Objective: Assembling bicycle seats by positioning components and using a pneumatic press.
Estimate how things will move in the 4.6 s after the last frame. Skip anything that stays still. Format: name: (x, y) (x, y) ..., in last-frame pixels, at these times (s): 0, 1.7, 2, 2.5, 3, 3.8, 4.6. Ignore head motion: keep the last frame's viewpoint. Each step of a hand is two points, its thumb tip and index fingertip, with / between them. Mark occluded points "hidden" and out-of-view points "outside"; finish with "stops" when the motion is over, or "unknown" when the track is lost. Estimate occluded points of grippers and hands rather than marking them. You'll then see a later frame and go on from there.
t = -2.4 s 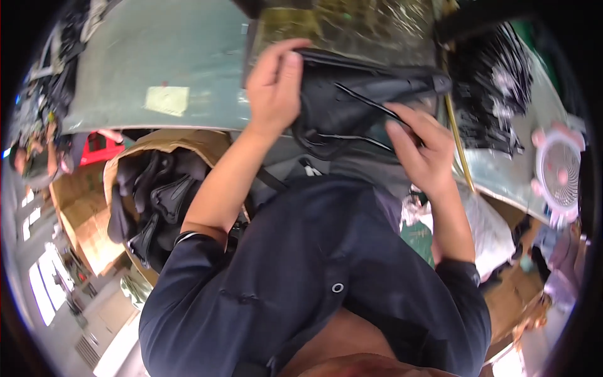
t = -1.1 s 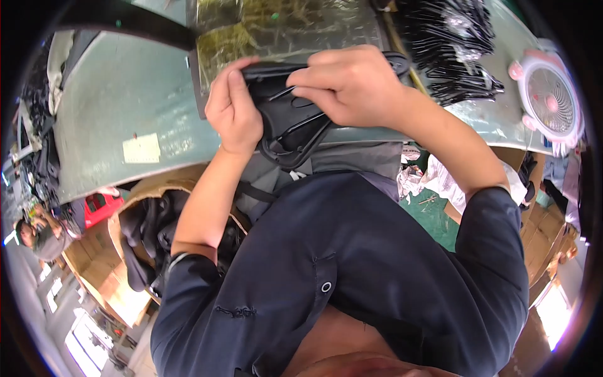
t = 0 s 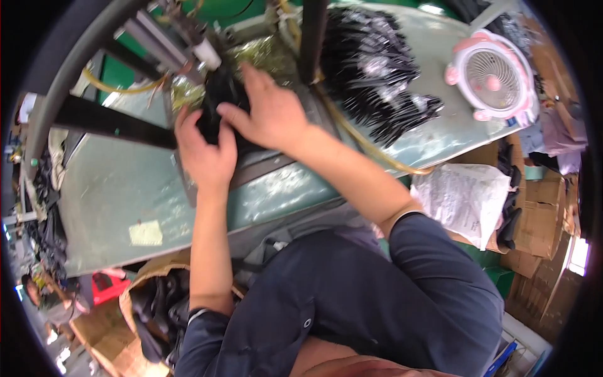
black bicycle saddle: hidden hidden hidden (139, 263) (240, 195) (254, 190) (249, 197)
black bent metal saddle rail: hidden (435, 41) (402, 88) (329, 108) (359, 147) (263, 199) (252, 202)
left hand: (217, 121)/(197, 112) (264, 315)/(253, 322) (272, 308)/(263, 318) (192, 246)/(177, 240) (235, 181)/(217, 156) (194, 176)/(202, 172) (208, 177)/(213, 173)
right hand: (221, 113)/(248, 65) (426, 70)/(427, 48) (396, 108)/(395, 86) (341, 142)/(336, 105) (374, 145)/(367, 127) (271, 188)/(259, 182) (252, 188)/(245, 185)

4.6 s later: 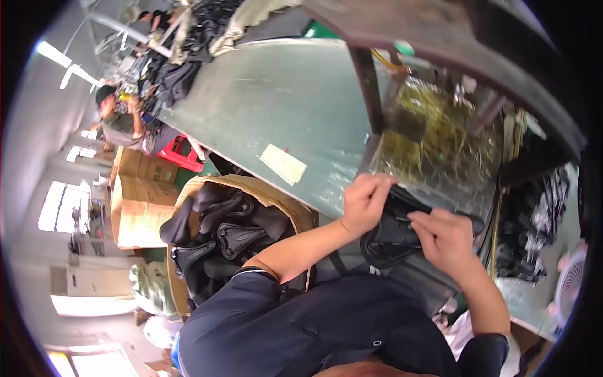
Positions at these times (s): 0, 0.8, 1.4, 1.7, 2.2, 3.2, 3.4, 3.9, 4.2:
black bicycle saddle: (403, 226) (402, 237) (434, 180) (436, 184) (439, 158) (364, 197) (310, 190) hidden hidden
black bent metal saddle rail: (405, 233) (405, 246) (428, 198) (437, 172) (449, 130) hidden hidden hidden hidden
left hand: (385, 181)/(390, 181) (414, 227)/(400, 215) (427, 191)/(414, 186) (429, 194)/(417, 189) (434, 149)/(423, 148) (342, 177)/(360, 173) (253, 188)/(277, 191) (286, 264)/(273, 262) (337, 240)/(332, 225)
right hand: (414, 224)/(412, 217) (422, 222)/(425, 202) (434, 208)/(452, 177) (435, 190)/(455, 166) (448, 157)/(462, 139) (398, 229)/(402, 175) (341, 224)/(341, 203) (335, 183)/(325, 158) (465, 228)/(470, 211)

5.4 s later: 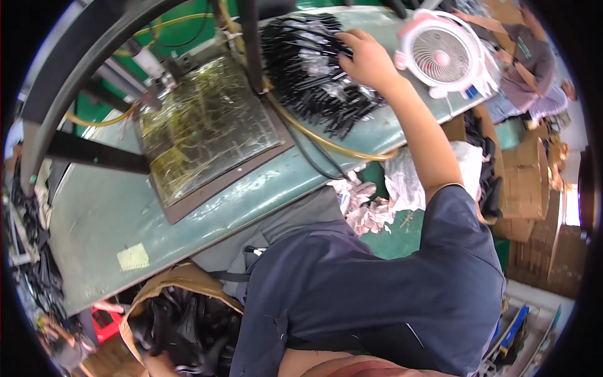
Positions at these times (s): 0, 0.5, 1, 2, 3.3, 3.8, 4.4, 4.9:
black bicycle saddle: hidden (207, 203) (224, 192) (220, 202) (187, 133) (191, 125) (139, 250) hidden
black bent metal saddle rail: (334, 42) (336, 18) (256, 193) (221, 209) (173, 107) hidden hidden hidden
left hand: (161, 355)/(152, 353) (173, 226)/(159, 209) (188, 183)/(176, 177) (168, 199)/(173, 185) (178, 130)/(174, 138) (175, 140)/(159, 133) (139, 314)/(145, 304) (217, 327)/(202, 343)
right hand: (339, 55)/(333, 34) (356, 36)/(348, 10) (269, 191)/(253, 170) (223, 198)/(214, 196) (195, 126)/(193, 106) (186, 134)/(204, 103) (170, 264)/(166, 237) (182, 213)/(168, 208)

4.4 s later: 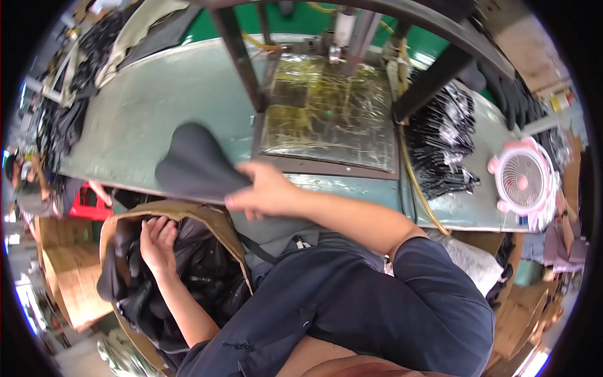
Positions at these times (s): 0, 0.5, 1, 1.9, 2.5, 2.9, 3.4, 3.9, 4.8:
black bicycle saddle: hidden hidden (171, 258) (141, 191) (282, 177) (325, 182) (321, 191) (320, 192) (324, 102)
black bent metal saddle rail: hidden hidden (450, 101) (484, 125) (368, 196) (348, 199) (327, 196) (318, 195) (324, 82)
left hand: (141, 223)/(152, 219) (195, 280)/(170, 284) (173, 270)/(151, 268) (120, 239)/(110, 219) (246, 160)/(244, 141) (286, 156)/(287, 143) (277, 154)/(284, 145) (282, 155)/(292, 147) (318, 106)/(310, 107)
right hand: (227, 204)/(232, 176) (279, 169)/(268, 156) (458, 103)/(464, 98) (473, 142)/(483, 128) (372, 215)/(382, 176) (361, 197)/(358, 184) (340, 190)/(335, 180) (325, 185)/(322, 179) (335, 101)/(345, 80)

